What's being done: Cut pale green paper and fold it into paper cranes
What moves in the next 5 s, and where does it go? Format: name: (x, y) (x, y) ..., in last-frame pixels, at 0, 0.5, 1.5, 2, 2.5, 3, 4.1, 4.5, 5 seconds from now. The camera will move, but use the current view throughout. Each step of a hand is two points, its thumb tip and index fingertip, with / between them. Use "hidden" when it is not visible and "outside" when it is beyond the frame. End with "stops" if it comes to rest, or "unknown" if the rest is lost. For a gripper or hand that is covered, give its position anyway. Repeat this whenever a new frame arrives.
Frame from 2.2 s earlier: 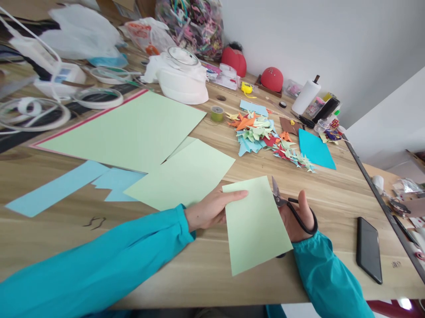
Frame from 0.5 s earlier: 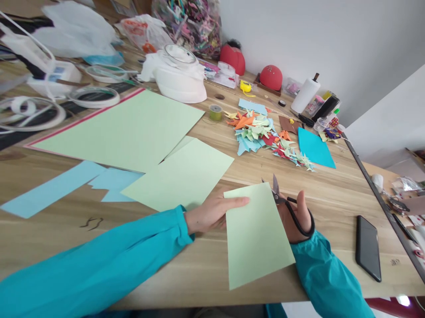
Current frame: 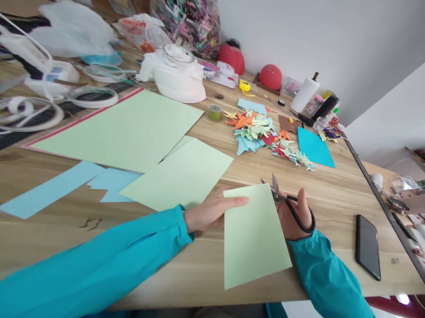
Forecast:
black-handled scissors: (286, 201) (289, 198) (291, 185) (300, 185) stops
small pale green paper sheet: (254, 233) (254, 222) (254, 202) (254, 201) (254, 197) (256, 205) (272, 188) (268, 190) (262, 196)
small pale green paper sheet: (254, 233) (254, 222) (254, 202) (254, 201) (254, 197) (256, 205) (202, 175) (185, 166) (185, 166)
right hand: (300, 186)/(263, 188) (308, 184)/(274, 179) (291, 189)/(297, 183) (272, 196)/(269, 198) (274, 193)/(274, 199) (276, 192)/(273, 195) (289, 182)/(287, 189) (286, 184)/(283, 190) (277, 186)/(274, 187)

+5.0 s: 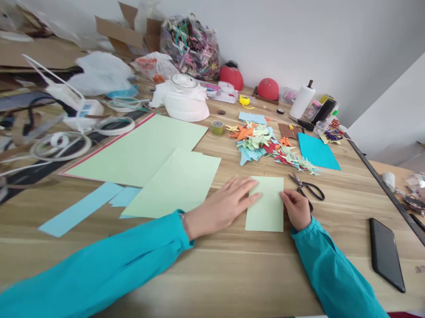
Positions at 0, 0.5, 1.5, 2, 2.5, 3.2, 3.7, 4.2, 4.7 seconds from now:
small pale green paper sheet: (266, 204) (260, 198) (262, 198) (256, 193) (255, 200) stops
left hand: (240, 204)/(258, 194) (249, 203)/(254, 206) (246, 203)/(253, 204) (244, 195)/(250, 187) unknown
right hand: (280, 193)/(278, 194) (283, 198)/(279, 191) (275, 208)/(270, 205) (278, 203)/(276, 203) (274, 193)/(277, 200) (277, 199)/(279, 191) (276, 198)/(275, 195) stops

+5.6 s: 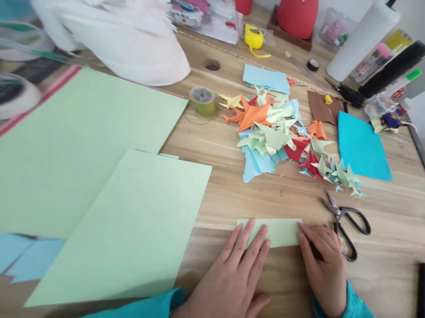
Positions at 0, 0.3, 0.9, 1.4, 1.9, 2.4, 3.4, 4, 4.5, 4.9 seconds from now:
small pale green paper sheet: (271, 232) (271, 233) (269, 232) (270, 231) (272, 230) (279, 231) (279, 233) (273, 234) (282, 226) (273, 219)
left hand: (274, 296)/(269, 242) (273, 299)/(269, 244) (273, 295)/(269, 242) (274, 282)/(276, 236) (276, 283)/(276, 236) (277, 284)/(276, 233) (277, 291)/(282, 243) (236, 288)/(249, 249) (265, 240)/(265, 234) (271, 238)/(266, 234)
right hand: (299, 236)/(297, 225) (299, 237)/(298, 226) (299, 236)/(296, 226) (299, 237)/(296, 224) (301, 237)/(299, 225) (278, 257)/(277, 246) (287, 250)/(283, 248) (285, 245)/(284, 244) (280, 243)/(279, 235) (276, 233)/(273, 234)

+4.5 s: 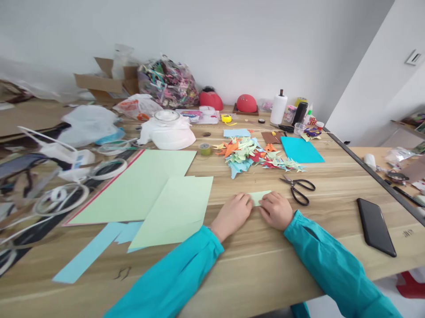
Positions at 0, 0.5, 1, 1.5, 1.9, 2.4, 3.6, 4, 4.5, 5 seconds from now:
small pale green paper sheet: (258, 197) (250, 193) (252, 191) (255, 188) (254, 194) (253, 190) (253, 194) (250, 189) (256, 181) (255, 195)
left hand: (249, 207)/(249, 206) (251, 202)/(250, 205) (245, 196)/(247, 196) (236, 193)/(240, 190) (254, 200)/(254, 199) (245, 198)/(250, 196) (250, 199)/(248, 199) (239, 193)/(240, 193) (225, 187)/(228, 187) (254, 200)/(255, 199)
right hand: (259, 207)/(259, 205) (254, 199)/(254, 205) (266, 191)/(263, 196) (267, 190)/(263, 193) (257, 198)/(253, 200) (266, 192)/(263, 196) (262, 196)/(258, 199) (266, 191)/(262, 195) (269, 188)/(266, 193) (259, 198)/(253, 201)

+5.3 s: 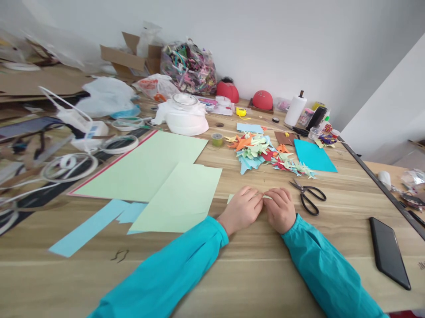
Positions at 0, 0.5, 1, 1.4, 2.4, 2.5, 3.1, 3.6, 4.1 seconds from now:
small pale green paper sheet: (264, 196) (263, 196) (261, 188) (260, 187) (263, 196) (263, 196) (261, 196) (262, 189) (265, 182)
left hand: (263, 202)/(262, 203) (259, 199)/(260, 200) (247, 189)/(250, 190) (244, 187)/(247, 186) (262, 200)/(263, 199) (261, 200)/(261, 201) (259, 200)/(260, 200) (247, 191)/(250, 191) (234, 181)/(239, 181)
right hand: (268, 201)/(261, 202) (271, 199)/(265, 200) (278, 193)/(272, 195) (279, 192)/(274, 194) (269, 200)/(262, 201) (269, 201)/(263, 202) (268, 200)/(263, 201) (279, 192)/(274, 193) (283, 189)/(280, 189)

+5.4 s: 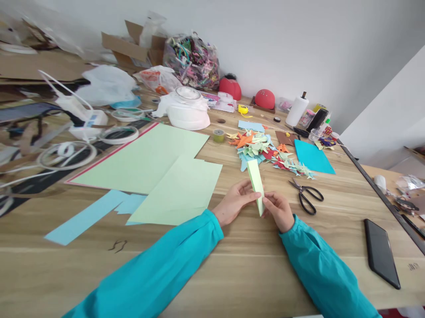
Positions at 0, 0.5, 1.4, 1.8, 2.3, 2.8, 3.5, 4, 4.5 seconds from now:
small pale green paper sheet: (256, 185) (266, 200) (266, 201) (260, 198) (263, 206) (265, 211) (263, 212) stops
left hand: (262, 194)/(262, 186) (274, 214)/(272, 192) (260, 202)/(262, 199) (260, 192)/(257, 200) (256, 198)/(258, 198) (260, 197)/(260, 200) (257, 190)/(260, 190) stops
right hand: (263, 198)/(261, 198) (267, 202)/(267, 193) (276, 191)/(277, 188) (273, 192)/(276, 186) (273, 197)/(273, 189) (272, 190)/(272, 188) (271, 191)/(269, 190) stops

